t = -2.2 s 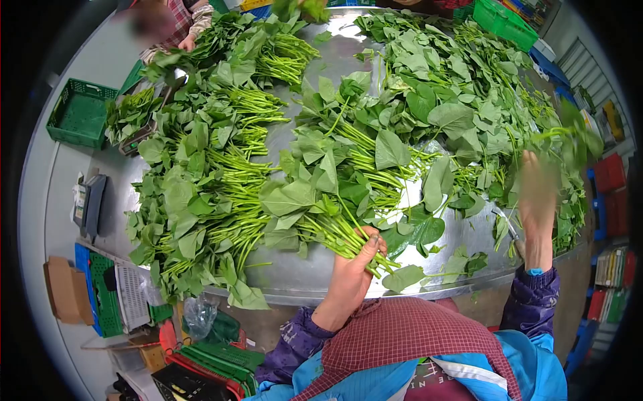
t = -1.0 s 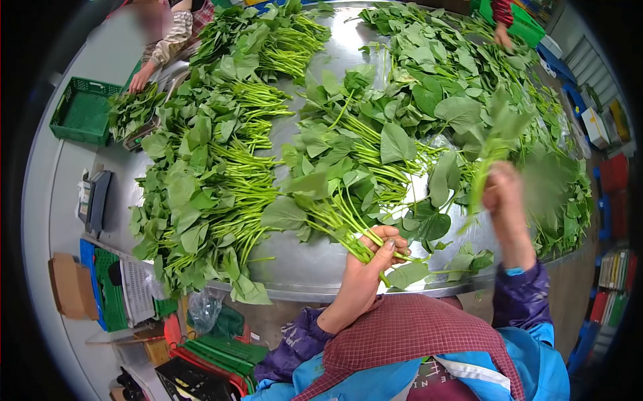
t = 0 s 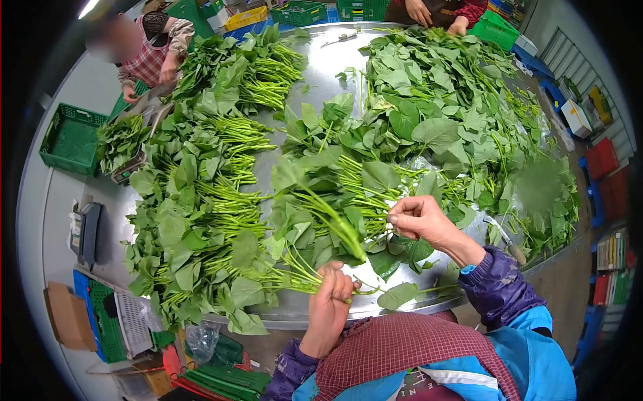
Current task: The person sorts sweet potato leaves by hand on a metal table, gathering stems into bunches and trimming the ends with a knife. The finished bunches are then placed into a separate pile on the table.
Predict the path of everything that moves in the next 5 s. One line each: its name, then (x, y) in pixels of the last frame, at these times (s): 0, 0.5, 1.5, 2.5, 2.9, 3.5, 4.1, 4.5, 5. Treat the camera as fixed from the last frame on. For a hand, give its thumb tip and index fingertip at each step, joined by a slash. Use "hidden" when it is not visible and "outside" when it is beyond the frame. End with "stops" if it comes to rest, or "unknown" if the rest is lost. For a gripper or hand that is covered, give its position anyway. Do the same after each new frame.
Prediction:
bunch of sweet potato leaves: (276, 276) (271, 284) (286, 269) (264, 251) (269, 254) (280, 272) (310, 246) (302, 261) (315, 271)
sweet potato sprig: (320, 204) (309, 211) (292, 227) hidden hidden hidden hidden hidden hidden
long sweet potato sprig: hidden hidden hidden hidden (370, 175) (399, 207) (379, 213) (388, 207) (407, 213)
left hand: (326, 267)/(340, 266) (315, 265)/(324, 262) (347, 269)/(355, 257) (316, 253)/(314, 241) (316, 253)/(326, 250) (361, 250)/(362, 245) (364, 262)/(357, 244) (375, 274)/(363, 258) (388, 279)/(381, 267)
right hand: (388, 220)/(388, 223) (353, 258)/(364, 250) (372, 291)/(367, 292) (395, 190)/(400, 176) (417, 206)/(419, 212) (407, 247)/(410, 249) (429, 251)/(430, 243) (438, 236)/(435, 227) (403, 242)/(401, 243)

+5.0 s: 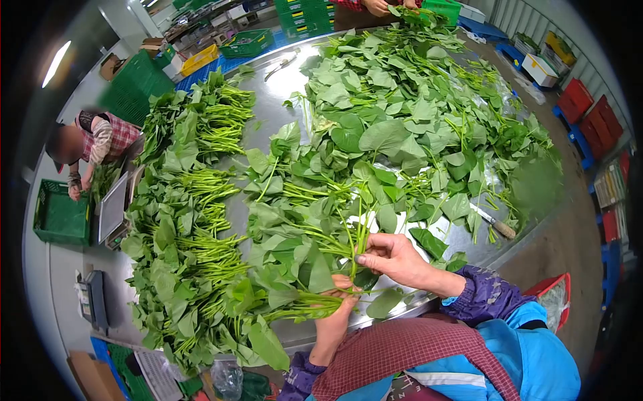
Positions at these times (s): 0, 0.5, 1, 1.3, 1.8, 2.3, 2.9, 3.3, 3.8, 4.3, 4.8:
bunch of sweet potato leaves: (286, 301) (261, 305) (247, 304) (245, 296) (241, 289) (227, 296) (259, 284) (256, 304) (208, 321) (227, 302) (245, 298)
large-leaved sweet potato sprig: hidden (304, 193) (278, 170) (295, 181) (348, 93) (289, 162) (303, 227) (269, 290) hidden hidden hidden
sweet potato sprig: hidden hidden hidden hidden hidden hidden hidden hidden (259, 246) (236, 254) hidden
left hand: (358, 295)/(347, 285) (323, 291)/(319, 288) (310, 287)/(308, 284) (307, 280)/(306, 275) (308, 275)/(306, 269) (312, 275)/(311, 261) (331, 283)/(329, 270) (316, 294)/(318, 289) (236, 316)/(237, 305) (277, 290)/(277, 275) (308, 291)/(306, 286)
right hand: (359, 259)/(359, 259) (392, 192)/(386, 183) (349, 178)/(347, 186) (377, 212)/(375, 211) (410, 190)/(406, 191) (391, 231)/(389, 225) (354, 290)/(351, 291) (358, 257)/(354, 265) (295, 251)/(303, 243) (322, 281)/(325, 286) (368, 259)/(366, 253)

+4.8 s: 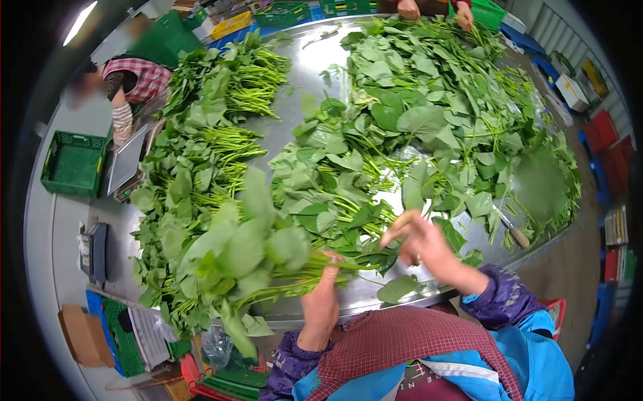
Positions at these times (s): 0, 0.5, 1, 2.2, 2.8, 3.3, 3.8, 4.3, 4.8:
bunch of sweet potato leaves: (263, 263) (257, 260) (235, 268) (276, 246) (294, 244) (304, 233) (251, 244) (273, 241) (285, 242)
broad-leaved sweet potato sprig: hidden (346, 208) (347, 194) (370, 165) (332, 192) hidden hidden hidden hidden
sweet potato sprig: hidden hidden hidden hidden hidden hidden (358, 205) (396, 152) (368, 184)
left hand: (332, 263)/(330, 257) (307, 256)/(308, 252) (286, 262)/(283, 260) (335, 246)/(331, 242) (360, 254)/(354, 238) (361, 257)/(356, 244) (289, 257)/(281, 235) (321, 260)/(311, 252) (353, 249)/(340, 245)
right hand: (399, 237)/(397, 232) (421, 203)/(416, 212) (407, 211)/(406, 216) (396, 236)/(394, 249) (384, 245)/(384, 259) (381, 257)/(385, 251) (398, 218)/(405, 200) (420, 202)/(415, 212) (404, 234)/(402, 233)

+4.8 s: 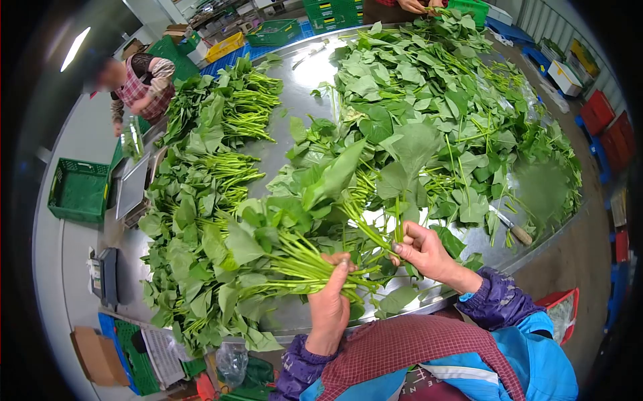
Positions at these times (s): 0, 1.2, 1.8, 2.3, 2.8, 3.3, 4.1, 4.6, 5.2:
bunch of sweet potato leaves: (281, 261) (233, 276) (289, 256) (303, 250) (277, 264) (232, 295) (243, 280) (292, 253) (224, 268)
sweet potato sprig: hidden (378, 176) (392, 199) (352, 223) hidden hidden hidden hidden hidden
large-leaved sweet potato sprig: hidden hidden hidden hidden hidden (321, 243) (349, 182) (321, 211) hidden
left hand: (346, 264)/(333, 261) (259, 304)/(255, 295) (345, 268)/(335, 261) (375, 256)/(360, 245) (320, 269)/(314, 253) (270, 296)/(263, 284) (290, 281)/(282, 274) (354, 268)/(357, 260) (260, 280)/(249, 262)
right hand: (395, 246)/(393, 245) (396, 207)/(391, 206) (410, 234)/(410, 218) (396, 256)/(397, 237) (450, 214)/(449, 186) (420, 262)/(415, 255) (385, 236)/(381, 226) (372, 278)/(373, 266) (385, 251)/(382, 238)

